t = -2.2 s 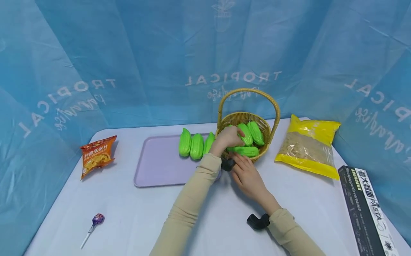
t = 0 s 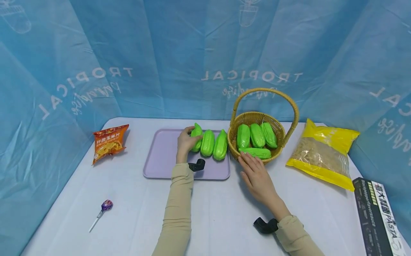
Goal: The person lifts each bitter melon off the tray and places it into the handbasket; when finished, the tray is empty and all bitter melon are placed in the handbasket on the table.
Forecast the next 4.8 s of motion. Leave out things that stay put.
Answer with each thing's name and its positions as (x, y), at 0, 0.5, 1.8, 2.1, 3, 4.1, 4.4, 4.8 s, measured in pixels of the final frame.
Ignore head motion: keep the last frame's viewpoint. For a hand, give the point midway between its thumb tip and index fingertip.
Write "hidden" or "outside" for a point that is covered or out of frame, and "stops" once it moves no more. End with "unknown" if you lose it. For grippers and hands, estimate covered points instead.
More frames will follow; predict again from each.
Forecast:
green bitter melon: (196, 138) (196, 134) (228, 131) (237, 132) (257, 126) (270, 132) (268, 135) (267, 135)
left hand: (193, 131) (191, 127) (223, 122) (232, 124) (253, 113) (263, 123) (260, 125) (263, 118)

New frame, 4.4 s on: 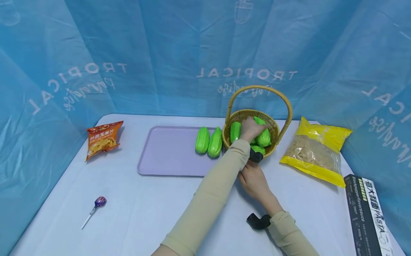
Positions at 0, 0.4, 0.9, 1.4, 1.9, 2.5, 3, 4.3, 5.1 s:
green bitter melon: (203, 140) (203, 140) (203, 140) (203, 140) (203, 140) (203, 140) (201, 141) (208, 129) (240, 128)
left hand: (255, 123) (257, 116) (251, 112) (228, 113) (201, 119) (195, 127) (198, 131) (204, 118) (234, 117)

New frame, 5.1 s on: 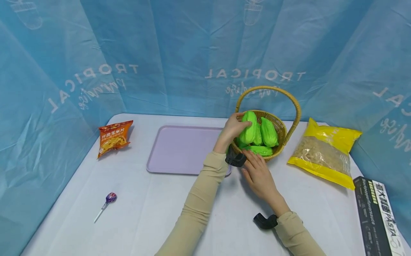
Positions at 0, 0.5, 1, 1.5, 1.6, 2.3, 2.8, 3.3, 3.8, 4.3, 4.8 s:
green bitter melon: (223, 141) (223, 141) (223, 141) (223, 141) (223, 141) (223, 141) (223, 141) (224, 143) (220, 143) (217, 133) (233, 129)
left hand: (242, 117) (245, 119) (246, 123) (245, 121) (245, 121) (218, 117) (215, 130) (218, 134) (214, 135) (210, 125) (226, 120)

